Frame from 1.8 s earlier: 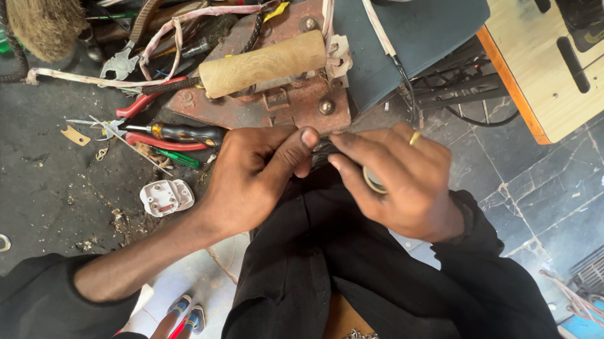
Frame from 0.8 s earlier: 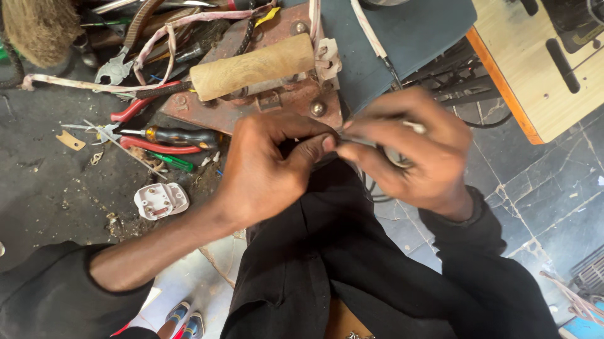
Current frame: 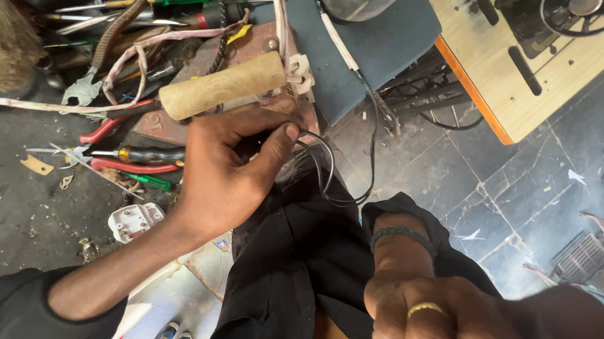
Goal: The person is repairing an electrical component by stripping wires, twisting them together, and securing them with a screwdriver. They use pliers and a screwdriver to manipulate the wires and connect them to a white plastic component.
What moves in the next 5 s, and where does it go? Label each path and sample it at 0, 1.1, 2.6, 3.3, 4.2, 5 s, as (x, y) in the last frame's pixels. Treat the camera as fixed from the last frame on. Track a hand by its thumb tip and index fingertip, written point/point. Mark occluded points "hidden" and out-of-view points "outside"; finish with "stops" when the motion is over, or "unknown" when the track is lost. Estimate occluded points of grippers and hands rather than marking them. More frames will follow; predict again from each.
black electrical tape roll: hidden (372, 290) (294, 79) (292, 142) (312, 99) (318, 119)
black two-core wire: (340, 193) (337, 181) (368, 102) (348, 199) (399, 160) (387, 179)
left hand: (292, 133)/(298, 128) (280, 83)/(290, 72) (287, 114)/(278, 118) (289, 114)/(274, 114) (315, 137)/(301, 125) (315, 128)/(308, 106)
right hand: outside (372, 286)/(372, 261) (337, 140)/(319, 107) (288, 164)/(282, 156) (359, 123)/(346, 124) (323, 137)/(335, 127)

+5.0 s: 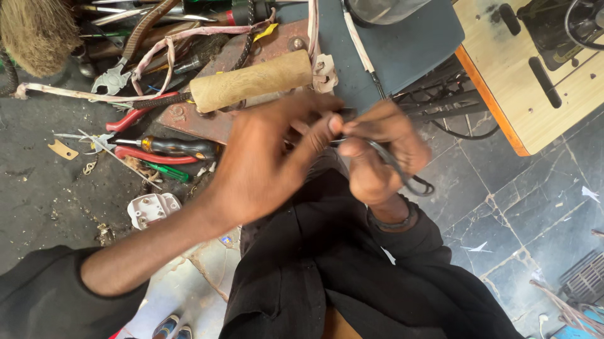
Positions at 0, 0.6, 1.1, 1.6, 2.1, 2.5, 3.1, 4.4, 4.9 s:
black electrical tape roll: (345, 117) (358, 97) (371, 78) (357, 68) (348, 62) (352, 10) stops
black two-core wire: (411, 184) (419, 135) (438, 126) (377, 142) (319, 220) (350, 223) (396, 196) (406, 166) (382, 195)
left hand: (341, 126)/(335, 101) (357, 45)/(360, 39) (399, 21)/(382, 45) (278, 2)/(226, 44) (232, 173)/(243, 193) (308, 180)/(296, 177) (331, 208)/(347, 218) (310, 201)/(315, 200) (258, 220)/(258, 209)
right hand: (346, 135)/(359, 126) (370, 60)/(339, 62) (420, 34)/(372, 64) (535, 186)/(558, 158) (335, 71)/(337, 27) (360, 206)/(350, 131) (452, 178)/(458, 166) (480, 195)/(492, 172) (526, 152)/(525, 147)

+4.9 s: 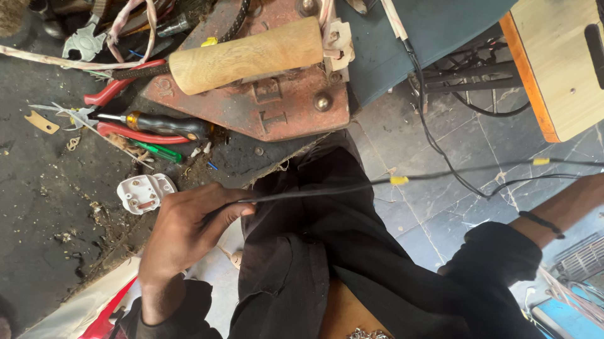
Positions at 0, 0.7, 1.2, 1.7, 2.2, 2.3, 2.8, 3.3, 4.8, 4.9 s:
black two-core wire: (387, 182) (377, 189) (399, 158) (390, 176) (385, 137) (385, 136) (377, 132) (374, 122) (366, 135) (372, 135)
left hand: (250, 215)/(251, 201) (353, 205)/(350, 184) (326, 193)/(326, 174) (307, 184)/(328, 163) (353, 167)/(349, 130) (360, 166)/(364, 148) (339, 149)/(343, 136) (330, 161)/(335, 147) (315, 129)/(319, 124) (314, 133)/(317, 127)
right hand: (552, 135)/(551, 128) (388, 188)/(390, 181) (510, 142)/(480, 149) (458, 186)/(469, 120) (354, 173)/(355, 165) (351, 174)/(352, 159) (339, 167)/(344, 158) (369, 146)/(364, 140) (504, 225)/(540, 172) (431, 215)/(473, 155)

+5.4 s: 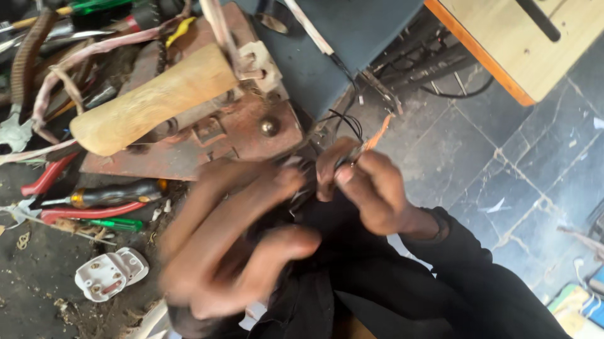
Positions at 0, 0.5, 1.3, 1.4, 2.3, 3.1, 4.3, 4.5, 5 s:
black two-core wire: (349, 132) (374, 133) (380, 133) (379, 135) (372, 138) (357, 135) (318, 141) (319, 144) (315, 147)
left hand: (320, 245)/(300, 212) (426, 326)/(414, 300) (370, 277)/(365, 255) (362, 271)/(357, 250) (410, 318)/(407, 296) (257, 251)/(254, 230) (288, 170)/(286, 150) (289, 167)/(295, 159) (290, 163)/(289, 158)
right hand: (343, 173)/(330, 171) (383, 147)/(365, 153) (389, 134)/(375, 140) (390, 132)/(376, 141) (382, 133)/(373, 141) (371, 134)/(357, 138) (298, 174)/(292, 178) (294, 181)/(289, 187) (314, 164)/(323, 151)

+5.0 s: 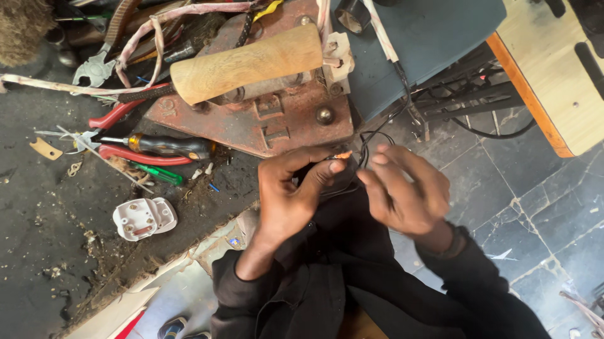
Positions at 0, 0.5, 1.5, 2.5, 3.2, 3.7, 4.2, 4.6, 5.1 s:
black two-core wire: (363, 153) (361, 149) (347, 173) (359, 149) (361, 161) (351, 164) (357, 161) (358, 151) (349, 156)
left hand: (337, 164)/(336, 159) (330, 170)/(334, 160) (327, 165)/(337, 153) (333, 164)/(339, 147) (329, 157)/(344, 136) (327, 156)/(346, 135) (326, 157)/(346, 137) (325, 156)/(339, 138) (327, 152)/(340, 125)
right hand: (362, 168)/(376, 157) (352, 161)/(356, 155) (356, 161)/(357, 156) (358, 169)/(366, 155) (366, 158)/(373, 147) (374, 153)/(365, 157) (366, 145)/(366, 147) (358, 147)/(366, 143) (367, 143)/(375, 132)

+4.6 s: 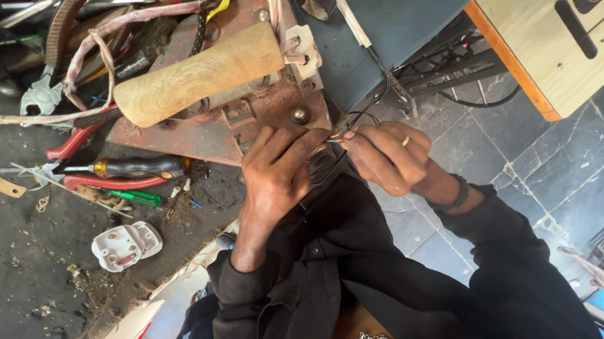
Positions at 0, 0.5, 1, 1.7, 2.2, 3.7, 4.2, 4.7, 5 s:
black two-core wire: (343, 141) (335, 147) (326, 109) (314, 178) (317, 177) (389, 136) (380, 148) (398, 120) (399, 114)
red-handled cutting pliers: (73, 169) (73, 169) (73, 169) (61, 162) (60, 154) (506, 118) (413, 130) (398, 141) (397, 140)
left hand: (310, 149)/(322, 129) (312, 144)/(322, 115) (319, 148)/(309, 106) (311, 138)/(298, 109) (319, 142)/(304, 112) (357, 106)/(355, 97) (359, 117)/(354, 108) (358, 114)/(353, 111) (358, 117)/(354, 116)
right hand: (344, 137)/(351, 132) (351, 134)/(359, 121) (160, 180)/(144, 167) (109, 159)/(104, 142) (115, 165)/(104, 158) (528, 109)/(479, 109) (390, 154)/(383, 134) (375, 163)/(369, 132) (375, 164)/(368, 133)

